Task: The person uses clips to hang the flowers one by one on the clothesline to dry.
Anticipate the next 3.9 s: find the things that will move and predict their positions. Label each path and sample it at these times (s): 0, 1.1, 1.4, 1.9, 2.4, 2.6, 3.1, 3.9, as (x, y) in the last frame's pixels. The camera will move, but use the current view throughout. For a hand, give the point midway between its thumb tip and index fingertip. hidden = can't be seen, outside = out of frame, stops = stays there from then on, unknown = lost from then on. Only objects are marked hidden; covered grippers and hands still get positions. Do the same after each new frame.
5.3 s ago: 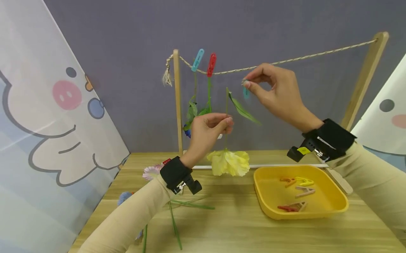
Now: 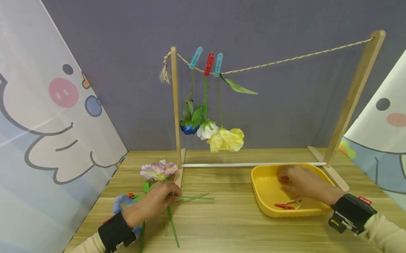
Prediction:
red-orange artificial tulip: (130, 195) (138, 190) (152, 185) (192, 193) (226, 177) (238, 168) (247, 149) (246, 130)
orange clothespin: (284, 180) (271, 170) (266, 161) (261, 148) (264, 125) (266, 112) (263, 81) (239, 53)
left hand: (178, 202) (187, 188) (199, 185) (220, 169) (239, 147) (244, 136) (247, 118) (243, 104)
right hand: (286, 189) (269, 175) (264, 168) (262, 152) (266, 121) (269, 105) (268, 66) (243, 40)

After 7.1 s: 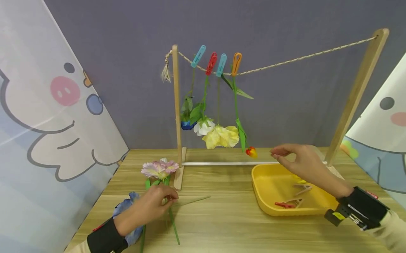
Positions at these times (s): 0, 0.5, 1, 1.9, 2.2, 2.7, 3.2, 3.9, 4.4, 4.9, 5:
pale blue artificial iris: (127, 209) (127, 209) (127, 209) (126, 211) (127, 210) (126, 210) (126, 210) (128, 203) (141, 195) (183, 203) (191, 199)
red clothespin: (285, 204) (285, 204) (279, 204) (277, 199) (275, 193) (273, 193) (271, 190) (274, 185) (271, 180) (272, 172) (272, 170)
left hand: (174, 205) (175, 215) (175, 213) (177, 213) (178, 213) (178, 213) (178, 211) (179, 196) (189, 177) (202, 165) (208, 163)
right hand: (276, 158) (278, 195) (278, 208) (274, 199) (272, 201) (271, 202) (267, 200) (271, 192) (270, 187) (270, 178) (270, 175)

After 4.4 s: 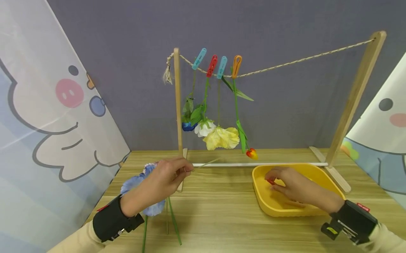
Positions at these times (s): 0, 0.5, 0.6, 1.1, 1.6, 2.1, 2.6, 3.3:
pale blue artificial iris: (143, 191) (181, 197) (188, 193) (225, 181) (251, 176) (260, 159) (268, 153) (265, 151)
red clothespin: (271, 180) (270, 171) (270, 169) (270, 150) (270, 129) (266, 90) (259, 63) (251, 67)
left hand: (190, 177) (202, 166) (209, 164) (239, 147) (254, 128) (259, 111) (262, 107) (261, 104)
right hand: (270, 187) (270, 179) (270, 176) (272, 151) (273, 125) (273, 79) (264, 46) (254, 53)

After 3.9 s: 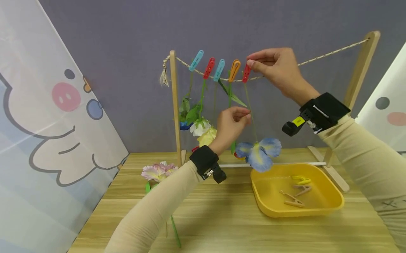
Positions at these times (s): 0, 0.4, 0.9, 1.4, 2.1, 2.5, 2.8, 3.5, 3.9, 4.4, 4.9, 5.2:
pink artificial iris: (159, 171) (159, 171) (159, 171) (159, 171) (159, 171) (159, 171) (162, 172) (161, 172) (161, 172) (161, 168) (166, 165) (176, 167)
beige clothespin with hook: (292, 200) (292, 200) (292, 200) (292, 200) (292, 200) (290, 196) (289, 196) (286, 194) (286, 191) (282, 188) (280, 179) (278, 170)
left hand: (252, 114) (242, 137) (208, 166) (192, 195) (175, 212) (172, 214) (165, 214) (172, 212) (174, 210) (178, 202) (188, 194) (202, 188)
right hand: (249, 59) (262, 57) (274, 107) (282, 150) (286, 190) (288, 203) (289, 204) (285, 201) (284, 199) (282, 193) (278, 183) (277, 173)

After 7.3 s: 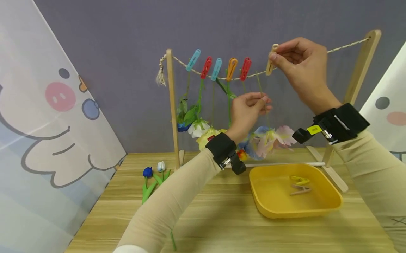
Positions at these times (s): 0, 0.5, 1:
beige clothespin with hook: (271, 60) (261, 61) (259, 64)
right hand: (276, 50) (266, 49) (262, 54)

